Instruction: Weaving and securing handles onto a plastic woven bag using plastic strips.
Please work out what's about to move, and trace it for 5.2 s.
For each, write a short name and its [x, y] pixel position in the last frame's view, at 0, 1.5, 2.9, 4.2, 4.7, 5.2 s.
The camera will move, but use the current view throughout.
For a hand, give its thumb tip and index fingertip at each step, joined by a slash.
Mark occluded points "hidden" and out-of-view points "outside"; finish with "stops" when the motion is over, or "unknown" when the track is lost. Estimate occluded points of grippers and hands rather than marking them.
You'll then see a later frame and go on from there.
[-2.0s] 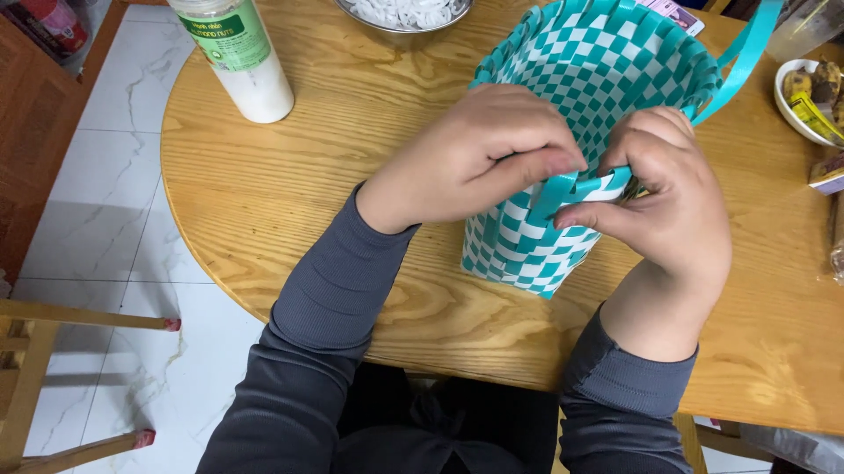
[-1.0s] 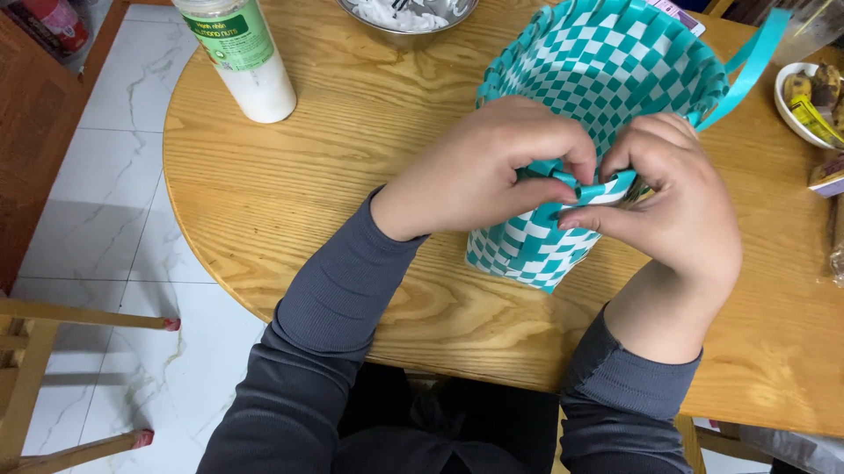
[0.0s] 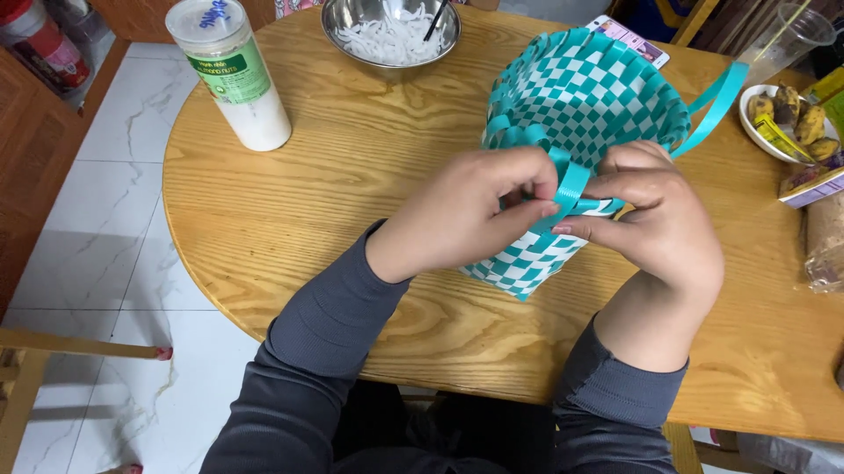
teal and white woven plastic bag: [574, 145] [563, 143] [556, 133] [558, 131] [556, 123] [558, 132]
teal plastic strip: [570, 188] [567, 203] [573, 185] [573, 191] [537, 227] [537, 230]
left hand: [552, 205]/[541, 210] [545, 210]/[539, 211] [551, 207]/[542, 204] [555, 198]/[568, 180] [552, 207]/[587, 184] [539, 197]/[566, 170]
right hand: [556, 234]/[581, 207] [554, 234]/[561, 220] [558, 223]/[561, 217] [544, 230]/[542, 216] [546, 228]/[549, 221] [552, 228]/[565, 218]

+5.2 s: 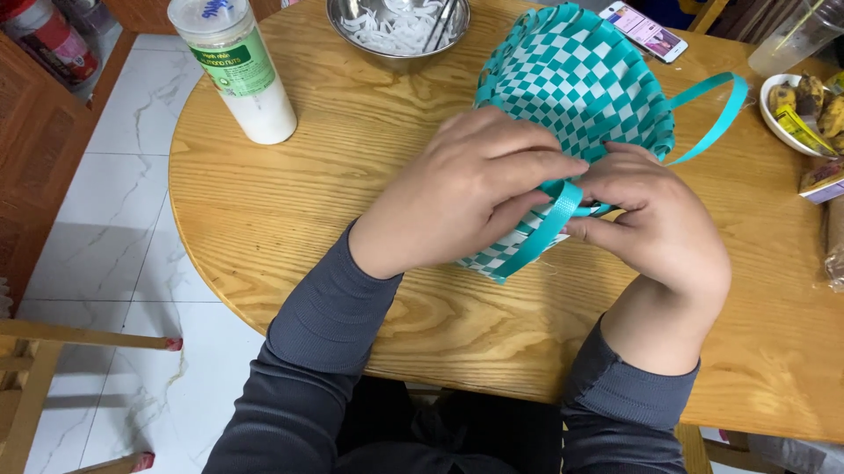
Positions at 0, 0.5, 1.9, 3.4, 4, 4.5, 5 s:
teal and white woven plastic bag: [570, 125] [568, 118] [512, 160] [478, 119] [496, 119] [494, 134] [497, 130]
teal plastic strip: [547, 229] [634, 198] [578, 165] [588, 170] [590, 233] [599, 216] [523, 202]
left hand: [549, 195]/[579, 166] [587, 177]/[560, 176] [603, 139]/[594, 139] [529, 227]/[479, 162] [509, 220]/[486, 200] [504, 237]/[485, 220] [495, 228]/[478, 213]
right hand: [562, 225]/[575, 215] [544, 235]/[547, 216] [565, 273]/[563, 279] [552, 158]/[505, 177] [624, 291]/[562, 236] [721, 221]/[583, 232] [504, 206]/[506, 204]

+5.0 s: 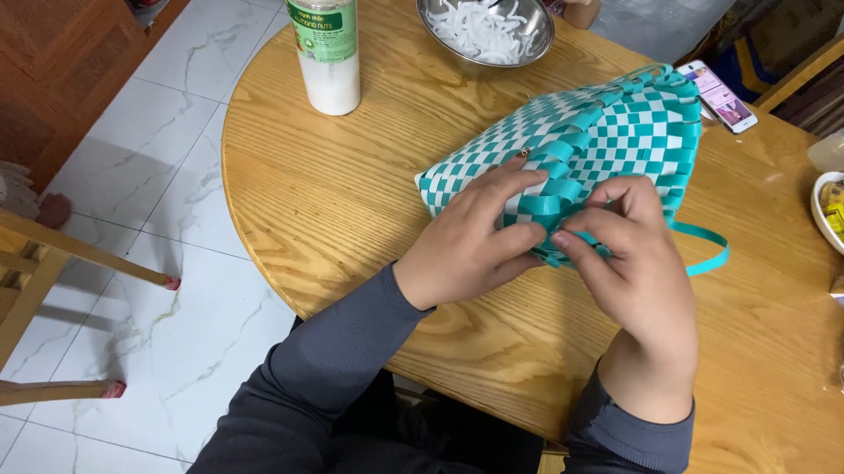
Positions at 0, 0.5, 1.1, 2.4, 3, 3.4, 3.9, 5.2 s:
teal and white woven plastic bag: [574, 158] [569, 157] [573, 159] [578, 158] [570, 150] [563, 147] [565, 123] [606, 134]
teal plastic strip: [580, 234] [566, 201] [566, 202] [575, 208] [569, 217] [535, 208] [512, 196] [628, 330]
left hand: [544, 253]/[534, 234] [545, 253]/[539, 236] [547, 258]/[545, 232] [555, 260]/[550, 231] [554, 249]/[524, 228] [519, 212]/[503, 217] [491, 209]/[475, 216] [644, 285]/[700, 297]
right hand: [559, 234]/[562, 233] [559, 222]/[556, 241] [555, 221]/[535, 230] [559, 221]/[532, 215] [559, 211]/[543, 228] [546, 218]/[553, 209] [526, 197]/[581, 162] [559, 237]/[584, 235]

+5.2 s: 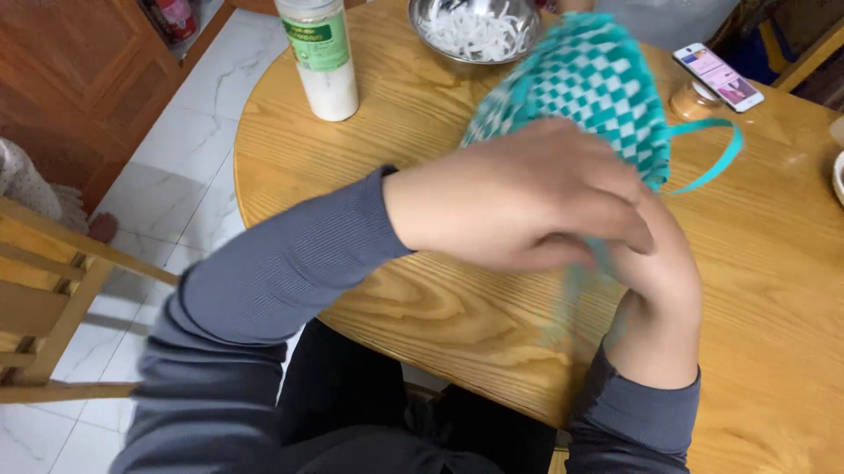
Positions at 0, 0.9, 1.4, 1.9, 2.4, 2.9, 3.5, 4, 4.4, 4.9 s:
teal and white woven plastic bag: [574, 112] [541, 152] [533, 137] [527, 119] [532, 125] [531, 130] [529, 129] [529, 129] [530, 129] [561, 131]
teal plastic strip: [578, 283] [487, 267] [488, 247] [530, 237] [555, 110] [548, 88] [550, 84] [551, 82] [556, 74] [530, 203]
left hand: [592, 241]/[637, 245] [485, 246]/[517, 223] [514, 202]/[512, 200] [518, 170]/[502, 183] [536, 126]/[497, 140] [532, 119]/[564, 102] [539, 124]/[564, 108] [543, 126]/[563, 108] [540, 120]/[567, 103] [531, 171]/[517, 178]
right hand: [538, 215]/[560, 211] [601, 397]/[563, 388] [492, 402]/[459, 394] [513, 225]/[533, 194] [506, 220]/[525, 210] [504, 223]/[517, 213] [502, 222]/[512, 213] [498, 219]/[511, 213] [508, 217]/[525, 205] [560, 200]/[577, 185]

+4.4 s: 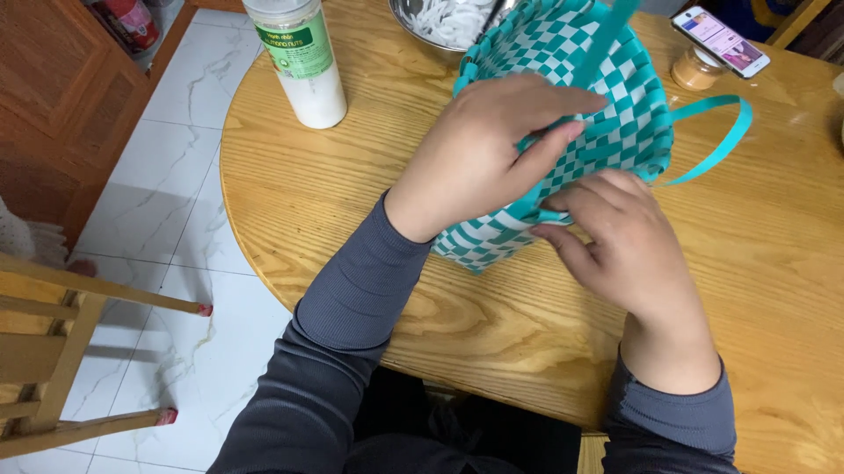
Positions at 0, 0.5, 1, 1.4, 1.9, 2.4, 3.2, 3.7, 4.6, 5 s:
teal and white woven plastic bag: [554, 132] [592, 134] [595, 133] [604, 130] [630, 142] [632, 141] [626, 134] [645, 141] [632, 149] [626, 149]
teal plastic strip: [587, 72] [568, 221] [529, 219] [525, 221] [541, 232] [539, 217] [551, 201] [590, 186] [573, 241] [585, 241]
left hand: [573, 127]/[600, 103] [565, 185]/[552, 196] [547, 176]/[526, 196] [553, 178]/[522, 196] [596, 198]/[562, 197] [581, 196]/[550, 205] [546, 181]/[555, 193] [601, 182]/[601, 172] [556, 227]/[572, 214] [563, 223]/[582, 209]
right hand: [531, 226]/[549, 211] [589, 206]/[608, 187] [556, 214]/[573, 188] [551, 211]/[558, 190] [563, 217]/[577, 214] [556, 207]/[581, 199] [559, 202]/[595, 217] [574, 213]/[576, 179] [600, 208]/[590, 216] [601, 202]/[594, 219]

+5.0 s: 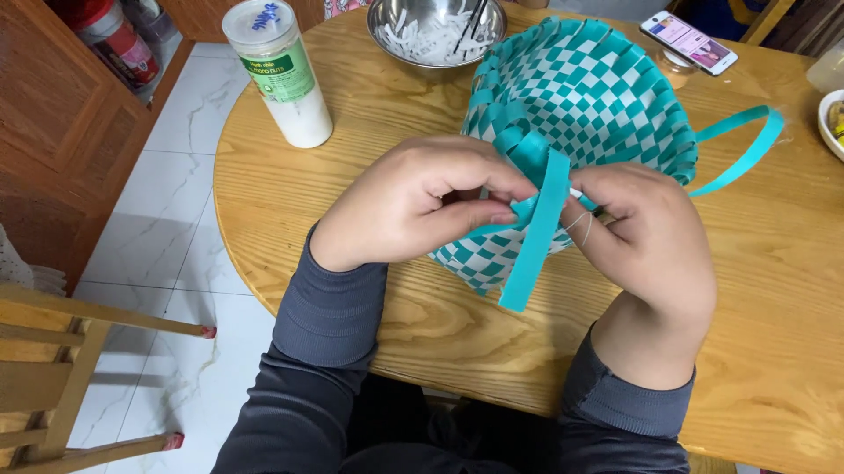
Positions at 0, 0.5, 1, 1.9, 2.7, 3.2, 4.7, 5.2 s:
teal and white woven plastic bag: [574, 145] [565, 146] [569, 143] [559, 144] [552, 146] [550, 145] stops
teal plastic strip: [537, 232] [511, 236] [505, 229] [496, 234] [496, 249] [487, 249] [510, 245] [522, 259]
left hand: [516, 216]/[532, 202] [522, 202]/[505, 201] [511, 178]/[523, 185] [512, 184]/[519, 185] [515, 180]/[529, 188] [523, 188]/[527, 195] [519, 161]/[549, 182] [532, 179]/[542, 184]
right hand: [561, 197]/[557, 214] [545, 199]/[536, 194] [553, 190]/[561, 194] [545, 195]/[559, 213] [538, 215]/[579, 238] [535, 230]/[528, 218] [532, 207]/[534, 194] [531, 210]/[536, 207]

